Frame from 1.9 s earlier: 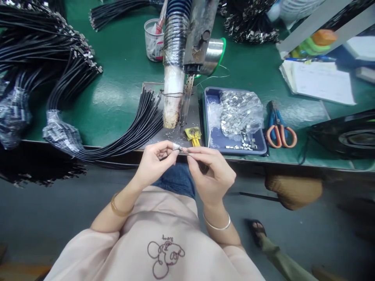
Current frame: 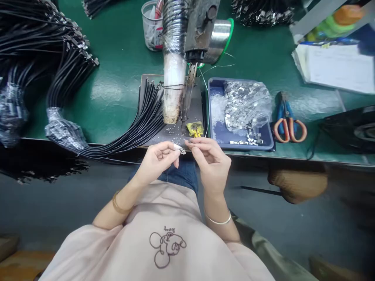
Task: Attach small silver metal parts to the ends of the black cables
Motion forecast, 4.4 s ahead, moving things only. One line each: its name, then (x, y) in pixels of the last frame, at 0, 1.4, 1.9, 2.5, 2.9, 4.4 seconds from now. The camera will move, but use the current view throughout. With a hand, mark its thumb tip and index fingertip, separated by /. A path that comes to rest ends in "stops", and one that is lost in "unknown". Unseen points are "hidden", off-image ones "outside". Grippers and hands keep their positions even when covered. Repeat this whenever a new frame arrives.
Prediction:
small silver metal connector: (183, 151) (183, 150) (182, 146) (181, 141) (184, 138) (182, 134)
left hand: (187, 151)/(178, 155) (185, 152)/(180, 154) (186, 146)/(179, 153) (183, 143)/(179, 146) (188, 139)/(180, 143) (181, 137)/(181, 138)
right hand: (191, 147)/(188, 147) (190, 155)/(188, 156) (186, 152)/(184, 156) (219, 148)/(221, 144) (188, 144)/(187, 148) (186, 139)/(184, 144)

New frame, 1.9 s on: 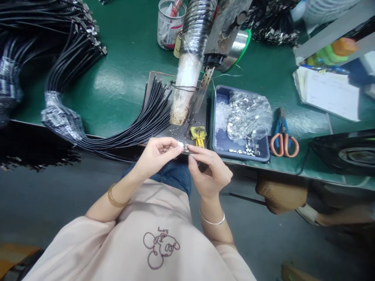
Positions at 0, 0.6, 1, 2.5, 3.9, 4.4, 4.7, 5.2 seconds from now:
small silver metal connector: (186, 148) (185, 143) (189, 140) (187, 137) (186, 136) (186, 136) (187, 141) (187, 148)
left hand: (192, 149)/(182, 155) (188, 146)/(183, 148) (194, 142)/(185, 145) (186, 139)/(185, 140) (183, 140)/(183, 142) (182, 142)/(184, 144) (185, 147)/(185, 149) (180, 153)/(186, 155)
right hand: (189, 155)/(187, 158) (223, 154)/(226, 151) (191, 147)/(191, 151) (191, 142)/(189, 147) (190, 140)/(187, 144) (189, 144)/(186, 149) (192, 144)/(190, 148) (186, 151)/(185, 156)

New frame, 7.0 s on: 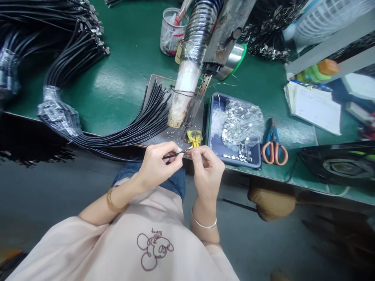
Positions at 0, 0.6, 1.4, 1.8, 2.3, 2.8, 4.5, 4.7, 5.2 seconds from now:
single black cable: hidden hidden hidden hidden hidden hidden hidden (123, 141) (109, 155)
small silver metal connector: (190, 149) (187, 156) (181, 145) (182, 145) (183, 142) (184, 139) hidden hidden hidden
left hand: (178, 154)/(175, 162) (185, 158)/(180, 165) (180, 148)/(178, 151) (181, 147)/(180, 150) (180, 146)/(180, 147) (181, 144)/(181, 145) (159, 126)/(163, 130) (158, 123)/(163, 127) (179, 171)/(177, 159)
right hand: (193, 148)/(187, 157) (191, 153)/(187, 156) (199, 171)/(193, 173) (206, 159)/(202, 162) (195, 159)/(194, 148) (188, 145)/(186, 150) unknown

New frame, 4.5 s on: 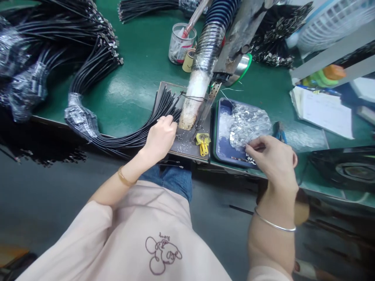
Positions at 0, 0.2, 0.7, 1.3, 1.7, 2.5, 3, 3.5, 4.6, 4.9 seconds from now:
single black cable: hidden (135, 143) (129, 153) (134, 158) stops
small silver metal connector: hidden hidden hidden (203, 160) (195, 152) (197, 150) (198, 154) (192, 149) (193, 149) (194, 146)
left hand: (169, 129)/(173, 133) (168, 126)/(172, 130) (193, 169)/(190, 159) (198, 155)/(188, 154) (202, 163)/(191, 159) (203, 152)/(192, 162) (196, 157)/(196, 162) (199, 153)/(190, 156) (193, 151)/(191, 155) (193, 149)/(192, 152)

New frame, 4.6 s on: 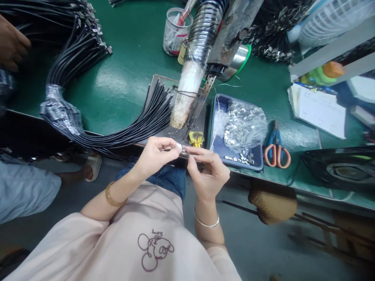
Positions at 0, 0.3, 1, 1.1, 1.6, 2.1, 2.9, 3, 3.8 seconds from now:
small silver metal connector: (185, 148) (185, 146) (186, 139) stops
left hand: (184, 151)/(182, 155) (184, 149)/(183, 152) (190, 141)/(184, 143) (189, 142)/(183, 143) (186, 142)/(184, 144) stops
right hand: (188, 156)/(190, 161) (188, 154)/(188, 158) (189, 147)/(187, 151) (188, 147)/(187, 150) (189, 147)/(187, 152) (188, 145)/(186, 149) stops

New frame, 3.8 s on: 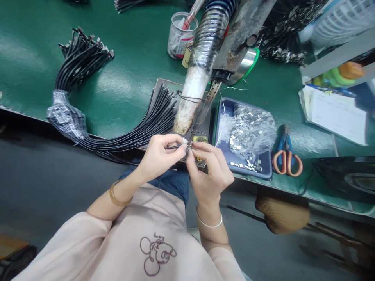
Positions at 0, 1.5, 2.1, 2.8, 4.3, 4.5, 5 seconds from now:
small silver metal connector: (189, 145) (194, 162) (189, 160) (231, 166) hidden hidden hidden
small silver metal connector: hidden hidden hidden hidden (233, 145) (217, 163) (195, 156)
left hand: (189, 149)/(187, 150) (191, 162)/(184, 171) (189, 163)/(182, 173) (189, 177)/(192, 179) (191, 161)/(183, 162) (187, 159)/(183, 156) (182, 162)/(180, 165)
right hand: (192, 150)/(189, 156) (199, 156)/(200, 162) (192, 162)/(189, 164) (237, 159)/(229, 159) (232, 147)/(235, 150) (218, 161)/(220, 163) (197, 157)/(190, 165)

